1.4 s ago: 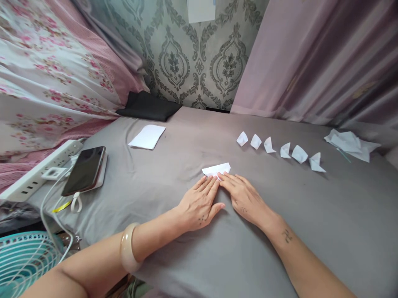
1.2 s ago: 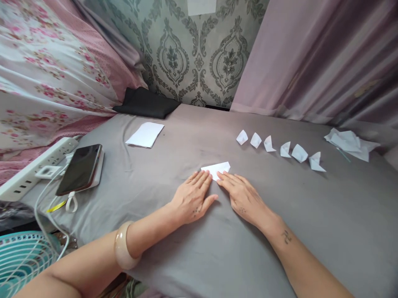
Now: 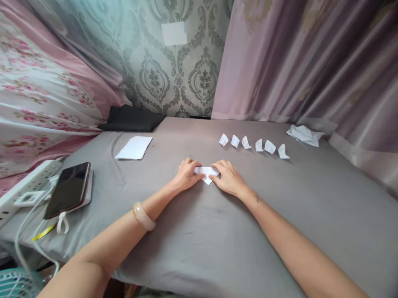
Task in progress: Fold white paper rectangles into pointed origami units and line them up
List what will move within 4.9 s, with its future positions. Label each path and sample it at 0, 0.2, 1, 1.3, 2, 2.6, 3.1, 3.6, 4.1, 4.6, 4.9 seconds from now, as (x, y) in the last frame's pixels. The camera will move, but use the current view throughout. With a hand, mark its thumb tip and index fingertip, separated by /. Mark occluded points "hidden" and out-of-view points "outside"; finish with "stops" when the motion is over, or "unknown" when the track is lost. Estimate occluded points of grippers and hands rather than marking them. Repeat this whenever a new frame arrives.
left hand: (204, 175)/(202, 167) (205, 176)/(203, 168) (204, 174)/(206, 170) (204, 174)/(204, 172) (201, 172)/(202, 175) (198, 174)/(199, 177) (191, 178)/(197, 178) (208, 185)/(205, 178) (202, 188)/(198, 189) (204, 173)/(196, 179) (202, 173)/(201, 168)
right hand: (211, 175)/(210, 167) (213, 178)/(213, 170) (214, 178)/(213, 171) (214, 176)/(212, 171) (217, 175)/(214, 177) (220, 177)/(213, 177) (224, 179)/(216, 180) (214, 182)/(208, 172) (212, 183)/(210, 174) (218, 176)/(222, 182) (219, 175)/(215, 164)

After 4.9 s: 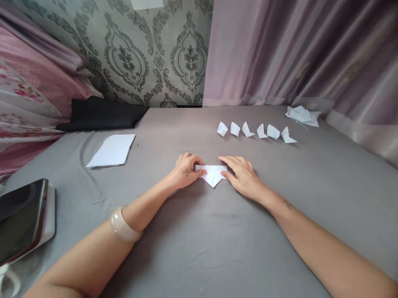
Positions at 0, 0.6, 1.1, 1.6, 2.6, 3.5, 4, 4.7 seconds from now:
white folded paper: (212, 174) (214, 170) (216, 166) (216, 171) (214, 169) stops
left hand: (204, 171)/(202, 166) (210, 169)/(208, 168) (206, 166)/(205, 168) (206, 176)/(203, 180) (202, 170)/(196, 178) (201, 171)/(196, 177) (201, 170)/(202, 169) (208, 179)/(210, 180)
right hand: (224, 171)/(218, 159) (225, 173)/(219, 165) (231, 167)/(226, 170) (228, 177)/(226, 179) (227, 170)/(231, 177) (227, 172)/(232, 177) (227, 173)/(233, 177) (215, 184)/(210, 178)

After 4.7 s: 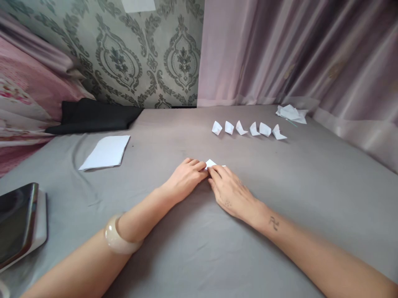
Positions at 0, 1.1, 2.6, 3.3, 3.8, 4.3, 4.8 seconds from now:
white folded paper: (210, 164) (210, 167) (214, 159) (215, 172) (216, 164) (216, 162) (218, 167)
left hand: (204, 176)/(206, 178) (188, 185)/(192, 189) (209, 159)/(211, 163) (215, 164)/(215, 166) (215, 163)/(218, 161) (215, 163)/(218, 158) (220, 166)/(224, 162)
right hand: (211, 180)/(206, 175) (217, 178)/(221, 174) (223, 162)/(220, 161) (218, 171)/(220, 164) (223, 172)/(215, 161) (219, 173)/(214, 156) (220, 165)/(217, 165)

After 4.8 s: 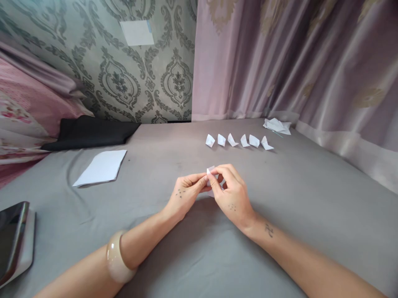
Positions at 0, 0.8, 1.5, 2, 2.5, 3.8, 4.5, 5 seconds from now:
white folded paper: (210, 178) (210, 179) (209, 184) (207, 185) (207, 186) (210, 194) (208, 196) (203, 204)
left hand: (212, 177)/(216, 172) (212, 178)/(218, 174) (205, 170)/(209, 170) (204, 170)/(208, 172) (209, 174)/(212, 175) (208, 176)/(208, 180) (207, 176)/(207, 183) (207, 177)/(201, 185)
right hand: (212, 176)/(210, 176) (212, 177)/(207, 177) (214, 175)/(208, 179) (212, 178)/(208, 178) (212, 177)/(210, 182) (209, 178)/(208, 177) (216, 185)/(205, 178) (212, 193)/(204, 188)

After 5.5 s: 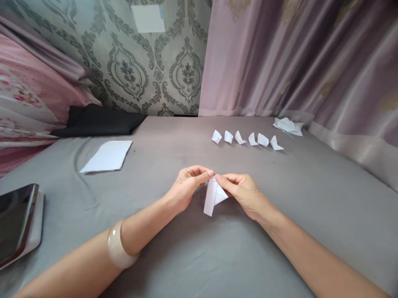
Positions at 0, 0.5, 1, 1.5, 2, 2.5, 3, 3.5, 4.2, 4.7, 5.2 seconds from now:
white folded paper: (213, 195) (211, 198) (217, 192) (225, 196) (216, 169) (220, 172) (217, 176) (221, 182) stops
left hand: (215, 172)/(212, 178) (218, 174)/(212, 181) (216, 173)/(215, 176) (218, 185)/(230, 185) (217, 174)/(218, 175) (218, 175)/(220, 176) (213, 169)/(217, 171) (216, 173)/(218, 173) (216, 173)/(220, 174) stops
right hand: (216, 176)/(216, 189) (212, 180)/(211, 186) (219, 179)/(218, 183) (222, 179)/(226, 185) (229, 165)/(225, 172) (221, 173)/(219, 176) (224, 178)/(220, 176) (222, 176)/(221, 176) (226, 178)/(218, 175) stops

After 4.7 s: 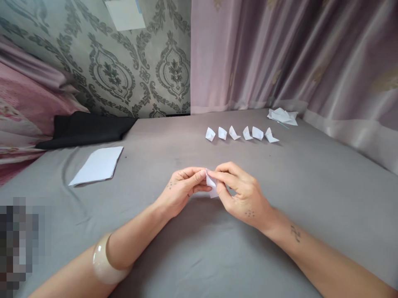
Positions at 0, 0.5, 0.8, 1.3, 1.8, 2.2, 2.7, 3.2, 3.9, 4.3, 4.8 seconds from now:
white folded paper: (211, 184) (213, 185) (214, 186) (219, 189) (218, 185) (216, 187) (216, 189) (214, 189) (213, 191) (211, 192) (211, 189)
left hand: (207, 172)/(211, 175) (209, 174)/(214, 174) (209, 175)/(209, 175) (213, 179)/(212, 177) (216, 183)/(211, 178) (212, 180)/(207, 189) (211, 175)/(213, 179) (214, 178)/(213, 181) (209, 174)/(208, 179) (209, 173)/(210, 177) (208, 173)/(209, 175)
right hand: (221, 182)/(206, 174) (220, 181)/(209, 176) (220, 181)/(209, 179) (215, 178)/(214, 178) (218, 174)/(213, 174) (217, 175)/(212, 177) (217, 172)/(215, 177) (218, 177)/(210, 176) (217, 176)/(215, 172) (219, 178)/(208, 172) (215, 174)/(210, 172)

